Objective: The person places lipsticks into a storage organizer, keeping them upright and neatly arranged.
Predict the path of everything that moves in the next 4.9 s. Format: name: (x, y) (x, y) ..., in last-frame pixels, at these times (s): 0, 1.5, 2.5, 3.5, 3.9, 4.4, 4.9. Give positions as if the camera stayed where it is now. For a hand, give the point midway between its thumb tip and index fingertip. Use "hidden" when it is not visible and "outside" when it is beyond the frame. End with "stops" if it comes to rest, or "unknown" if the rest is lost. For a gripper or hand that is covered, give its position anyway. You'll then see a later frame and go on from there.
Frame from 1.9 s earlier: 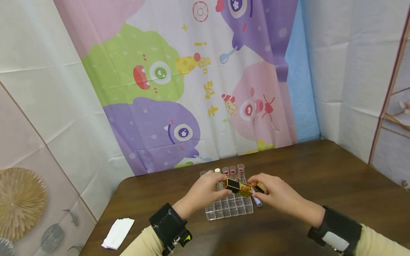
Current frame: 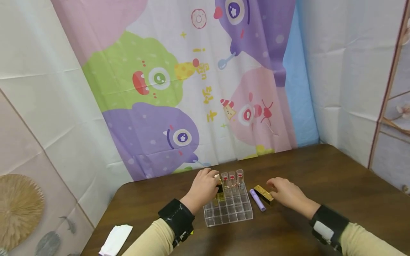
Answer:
black and gold square lipstick: (263, 194) (247, 212) (226, 186) stops
lavender lip balm tube: (257, 200) (257, 200) (257, 200) (257, 200) (257, 200) (253, 200) (247, 198)
left hand: (216, 183) (234, 203) (225, 176) (224, 181) (218, 182) (205, 191) (219, 189)
right hand: (263, 188) (250, 215) (259, 209) (259, 209) (262, 198) (258, 201) (256, 199)

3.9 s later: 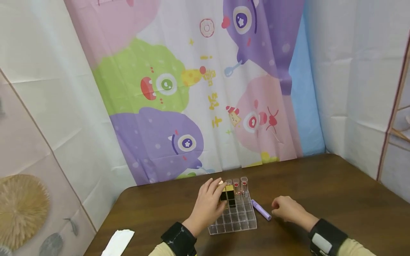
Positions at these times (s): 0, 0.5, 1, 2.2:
left hand: (223, 189) (210, 197) (224, 195) unknown

